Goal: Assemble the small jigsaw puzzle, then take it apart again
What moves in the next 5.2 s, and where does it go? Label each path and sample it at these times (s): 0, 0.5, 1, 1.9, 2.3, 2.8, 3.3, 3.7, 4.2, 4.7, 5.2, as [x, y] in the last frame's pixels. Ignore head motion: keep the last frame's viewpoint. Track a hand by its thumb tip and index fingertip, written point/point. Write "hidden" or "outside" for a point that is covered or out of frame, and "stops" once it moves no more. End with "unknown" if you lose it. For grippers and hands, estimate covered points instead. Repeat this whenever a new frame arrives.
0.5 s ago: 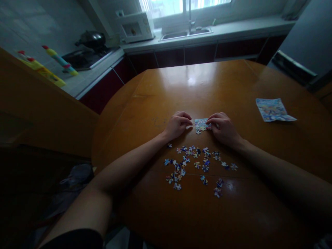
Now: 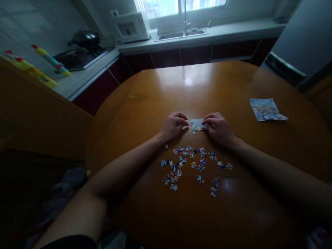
small pale jigsaw piece: [192, 156] [192, 156] [192, 156] [192, 156] [192, 156] [192, 156] [192, 156] [192, 156] [195, 146] [197, 137] [199, 131]
left hand: [185, 123]/[189, 126] [185, 122]/[188, 125] [184, 122]/[188, 126] [185, 121]/[187, 125] [184, 121]/[187, 125] [184, 121]/[188, 125] [184, 122]/[188, 125] [184, 122]/[188, 125] [184, 122]/[188, 125] [188, 124]/[192, 126] [197, 133]/[198, 131]
right hand: [207, 124]/[202, 127] [208, 122]/[202, 125] [214, 116]/[209, 121] [220, 118]/[214, 121] [213, 127]/[210, 129] [208, 136]/[205, 139] [198, 144]/[197, 146] [189, 158]/[191, 154] [194, 155]/[192, 159] [201, 136]/[199, 139] [200, 130]/[201, 131]

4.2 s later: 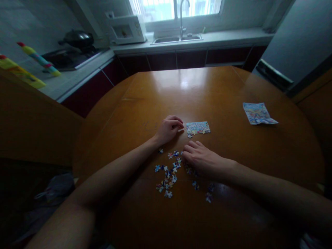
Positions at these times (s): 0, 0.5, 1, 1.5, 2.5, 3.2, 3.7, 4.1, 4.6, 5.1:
small pale jigsaw piece: [190, 150] [192, 141] [194, 135] stops
left hand: [180, 126]/[183, 129] [184, 128]/[188, 129] [192, 137]/[194, 135] [192, 137]/[192, 133] [186, 133]/[191, 137] [187, 135]/[195, 137] stops
right hand: [189, 160]/[187, 163] [196, 140]/[194, 143] [195, 134]/[196, 135] [195, 137]/[194, 138] [196, 136]/[193, 140] [203, 130]/[198, 135] [199, 132]/[195, 135] [199, 134]/[192, 138] stops

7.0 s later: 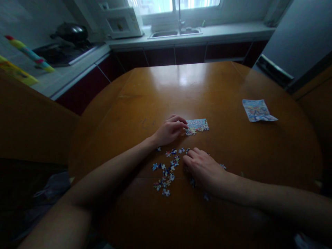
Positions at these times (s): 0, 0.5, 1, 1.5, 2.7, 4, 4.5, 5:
yellowish jigsaw piece: hidden hidden [191, 139] [193, 133] [191, 133] [195, 132] stops
left hand: [184, 129]/[188, 130] [184, 129]/[188, 130] [187, 130]/[191, 128] [192, 137]/[193, 132] [190, 134]/[189, 130] [186, 137]/[196, 136] [189, 137]/[198, 133] [189, 139]/[197, 134]
right hand: [191, 167]/[188, 168] [194, 171]/[188, 169] [194, 142]/[194, 142] [194, 134]/[195, 134] [194, 135]/[192, 135] [200, 133]/[197, 138] [212, 117]/[205, 121] [204, 136]/[194, 133]

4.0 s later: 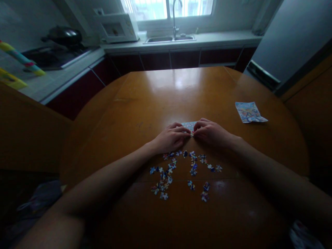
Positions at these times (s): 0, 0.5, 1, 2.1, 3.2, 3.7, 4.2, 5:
left hand: [184, 139]/[193, 138] [186, 139]/[194, 135] [186, 141]/[194, 136] [186, 139]/[194, 135] [186, 139]/[194, 134] [182, 131]/[189, 128] [186, 141]/[195, 136] [184, 133]/[192, 130]
right hand: [196, 135]/[194, 140] [208, 120]/[201, 123] [201, 138]/[191, 135] [201, 136]/[193, 136] [201, 135]/[192, 132] [208, 129]/[200, 127] [202, 134]/[194, 133] [203, 134]/[198, 134]

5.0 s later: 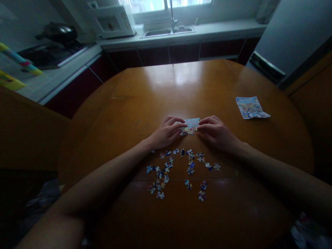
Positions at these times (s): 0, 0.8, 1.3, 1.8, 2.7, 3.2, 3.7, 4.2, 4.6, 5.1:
multicolored jigsaw piece: [159, 187] [159, 187] [159, 187] [159, 187] [159, 187] [159, 187] [161, 185] [164, 184] [166, 183] [178, 154]
light blue and white jigsaw piece: [162, 185] [162, 185] [162, 185] [162, 185] [162, 185] [162, 185] [168, 189] [168, 185] [168, 182] [168, 179]
left hand: [181, 131]/[189, 128] [179, 126]/[183, 123] stops
right hand: [201, 132]/[196, 132] [199, 133]/[195, 133] [200, 134]/[196, 134] [200, 134]/[197, 134] [200, 136]/[195, 134] [165, 193]/[168, 191] [174, 183]/[174, 187] [170, 192]/[169, 192] [173, 191]/[173, 191] [184, 156]/[179, 160]

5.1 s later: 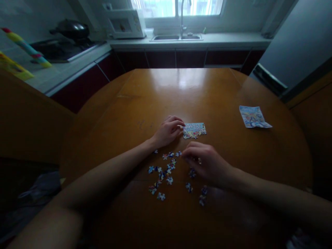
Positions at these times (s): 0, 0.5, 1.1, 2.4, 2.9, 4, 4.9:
multicolored jigsaw piece: [182, 156] [198, 138] [194, 138] [198, 135] [197, 136] [200, 135] [200, 135]
left hand: [181, 128]/[185, 128] [193, 144]/[192, 134] [192, 141]/[191, 138] [183, 141]/[198, 137] [182, 141]/[199, 138] [189, 142]/[199, 137] [189, 140]/[199, 136]
right hand: [187, 159]/[183, 162] [199, 136]/[200, 136] [195, 138]/[196, 137] [201, 138]/[197, 140] [204, 137]/[197, 137] [210, 127]/[205, 125] [203, 129]/[201, 121]

